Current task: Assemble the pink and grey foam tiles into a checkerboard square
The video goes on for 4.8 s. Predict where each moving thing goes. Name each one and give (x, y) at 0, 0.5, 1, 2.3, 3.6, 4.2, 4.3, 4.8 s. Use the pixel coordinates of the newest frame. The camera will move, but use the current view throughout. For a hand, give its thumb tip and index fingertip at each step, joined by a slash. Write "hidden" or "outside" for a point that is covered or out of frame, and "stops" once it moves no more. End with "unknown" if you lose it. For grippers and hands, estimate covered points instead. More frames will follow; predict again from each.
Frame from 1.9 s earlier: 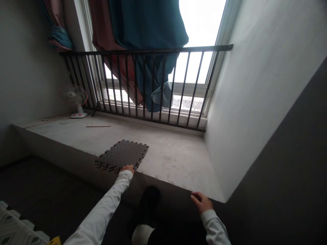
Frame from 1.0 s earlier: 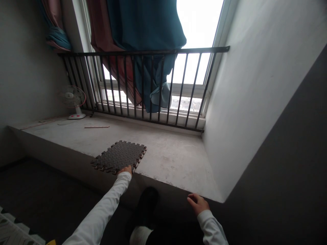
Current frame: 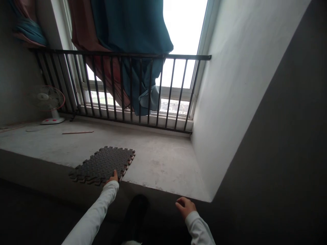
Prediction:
grey foam tile: (104, 165) (103, 162) (103, 163) (179, 179) (183, 178) stops
left hand: (115, 171)/(114, 180) (112, 168)/(110, 178) (111, 177)/(111, 169) (174, 199)/(174, 182) (165, 199)/(165, 184) (118, 175)/(119, 177) (119, 174)/(119, 175) (119, 172)/(122, 174)
right hand: (177, 203)/(176, 202) (177, 203)/(176, 203) (177, 203)/(175, 202) (192, 197)/(189, 193) (183, 200)/(181, 198) stops

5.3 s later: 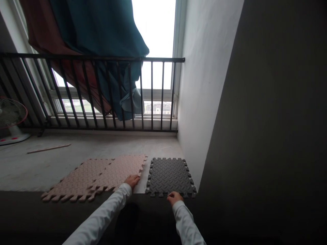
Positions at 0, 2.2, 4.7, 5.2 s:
pink foam tile: (121, 172) (128, 175) (127, 179) (127, 179)
left hand: (136, 181)/(141, 180) (151, 186)/(151, 187) (154, 185)/(151, 177) (155, 185)/(152, 176)
right hand: (169, 198)/(167, 198) (170, 200)/(169, 199) (174, 195)/(177, 179) unknown

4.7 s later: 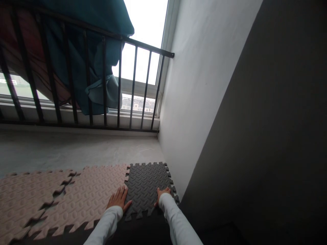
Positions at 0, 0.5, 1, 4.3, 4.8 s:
pink foam tile: (26, 203) (26, 203) (26, 203) (128, 171) (148, 170)
left hand: (129, 200)/(126, 189) (130, 200)/(127, 189) (133, 192)/(127, 180) (143, 191)/(142, 180) (111, 214)/(104, 197)

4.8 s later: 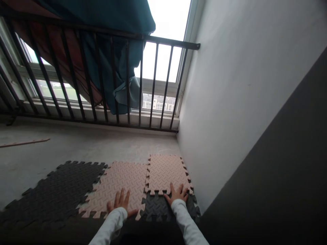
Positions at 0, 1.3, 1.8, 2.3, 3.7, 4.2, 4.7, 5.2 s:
pink foam tile: (168, 174) (166, 154) stops
grey foam tile: (56, 192) (56, 192) (56, 192) (56, 192) (60, 190) (114, 153) (135, 151) (137, 151)
left hand: (134, 209)/(128, 191) (134, 213)/(128, 193) (134, 213)/(128, 193) (133, 213)/(128, 193) (61, 216)/(60, 211) (125, 159)/(123, 157) (148, 161)/(148, 161) (149, 163)/(149, 162)
right hand: (164, 194)/(172, 183) (162, 164)/(169, 160) (155, 168)/(160, 163) (151, 167)/(157, 162) (165, 171)/(174, 164) stops

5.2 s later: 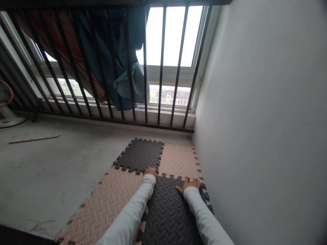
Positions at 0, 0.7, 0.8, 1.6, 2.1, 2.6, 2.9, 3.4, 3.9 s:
left hand: (155, 172)/(155, 170) (156, 172)/(156, 164) (155, 172)/(156, 165) (155, 179)/(154, 169) (132, 172)/(128, 166) (130, 175)/(124, 166) stops

